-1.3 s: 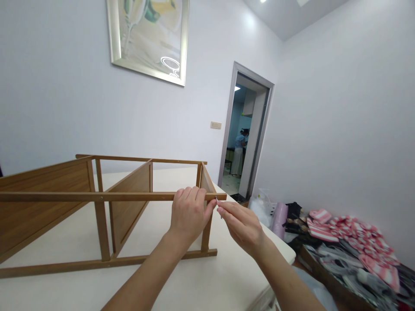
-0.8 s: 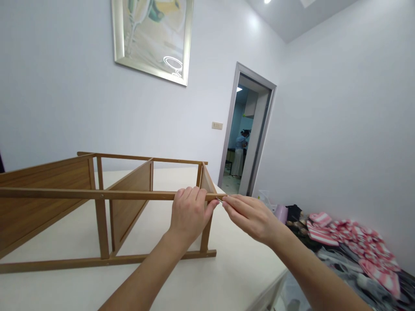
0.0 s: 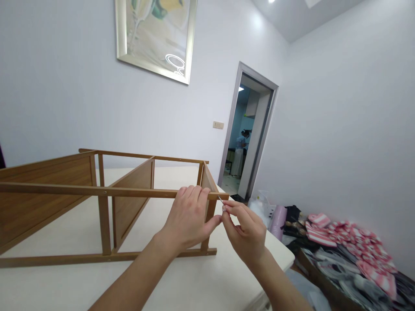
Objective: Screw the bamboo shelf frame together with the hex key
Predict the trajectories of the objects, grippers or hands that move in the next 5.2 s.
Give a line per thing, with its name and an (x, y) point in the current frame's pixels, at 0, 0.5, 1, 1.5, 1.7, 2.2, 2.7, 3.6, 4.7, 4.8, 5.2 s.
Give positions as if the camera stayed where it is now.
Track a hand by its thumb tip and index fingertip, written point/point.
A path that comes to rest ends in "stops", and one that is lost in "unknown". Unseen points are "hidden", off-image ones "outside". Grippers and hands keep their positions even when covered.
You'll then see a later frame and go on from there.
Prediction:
small metal hex key: (222, 201) (222, 205) (221, 204) (220, 204) (221, 205) (220, 205) (225, 211) (220, 198) (216, 197) (217, 197) (220, 198)
left hand: (219, 212)/(211, 196) (223, 211)/(211, 197) (222, 211)/(212, 197) (221, 210)/(211, 196) (220, 210)/(211, 196) (220, 208)/(211, 195) (225, 220)/(211, 195) (219, 201)/(210, 197) stops
right hand: (228, 211)/(225, 214) (226, 213)/(222, 212) (225, 214)/(220, 212) (226, 215)/(217, 206) (225, 215)/(218, 207) (224, 214)/(218, 205) (231, 215)/(225, 207) (232, 199)/(222, 200) (226, 196)/(226, 204) (224, 195)/(224, 202) (221, 195)/(220, 197)

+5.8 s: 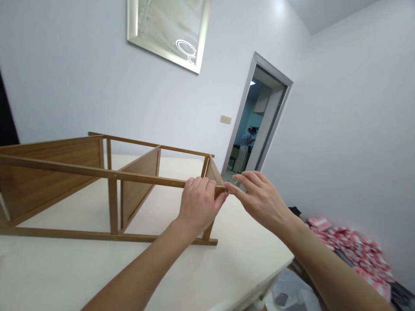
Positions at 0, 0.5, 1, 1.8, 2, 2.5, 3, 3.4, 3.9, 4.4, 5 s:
bamboo shelf frame: (128, 187) (130, 188) (153, 183) (174, 194) stops
small metal hex key: (226, 191) (214, 182) (205, 176) (207, 182) (205, 184) (193, 197) (192, 195) (192, 195) (193, 197) (196, 201) (192, 192)
left hand: (226, 191)/(218, 191) (140, 195)/(133, 191) (148, 195)/(149, 199) (181, 211)/(178, 220) (183, 200)/(180, 202) (188, 187)/(185, 185) (189, 205)/(189, 179) (191, 200)/(185, 190) (192, 203)/(183, 193) (193, 204)/(183, 195) (185, 189)/(181, 196)
right hand: (237, 190)/(229, 189) (210, 191)/(202, 189) (210, 177)/(207, 181) (207, 184)/(206, 175) (207, 186)/(208, 178) (198, 203)/(195, 199) (196, 205)/(193, 198) (195, 206)/(192, 200) (196, 206)/(192, 198) (200, 206)/(198, 201) (198, 194)/(195, 193)

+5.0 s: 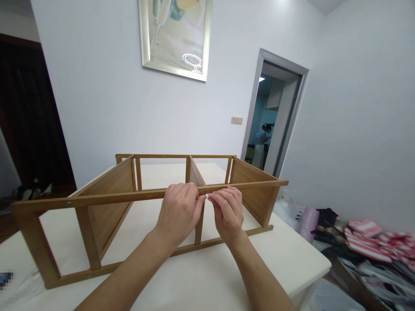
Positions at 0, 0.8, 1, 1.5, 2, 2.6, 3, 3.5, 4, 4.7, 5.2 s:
small metal hex key: (207, 196) (207, 194) (207, 194) (207, 193) (206, 194) (206, 194) (205, 191) (203, 191) (211, 191) (216, 185) (214, 181)
left hand: (201, 194)/(197, 200) (202, 192)/(198, 200) (202, 192)/(198, 200) (202, 193)/(199, 200) (201, 194)/(199, 201) (203, 194)/(200, 200) (201, 193)/(200, 200) (204, 192)/(201, 198) (207, 192)/(201, 198) (194, 197)/(191, 196) (82, 197)/(92, 193)
right hand: (213, 198)/(210, 197) (213, 196)/(208, 194) (215, 195)/(209, 194) (215, 196)/(208, 196) (212, 195)/(211, 198) (214, 197)/(212, 201) (210, 195)/(211, 201) (212, 195)/(205, 195) (217, 192)/(211, 187) (221, 192)/(210, 190) (223, 182)/(214, 183)

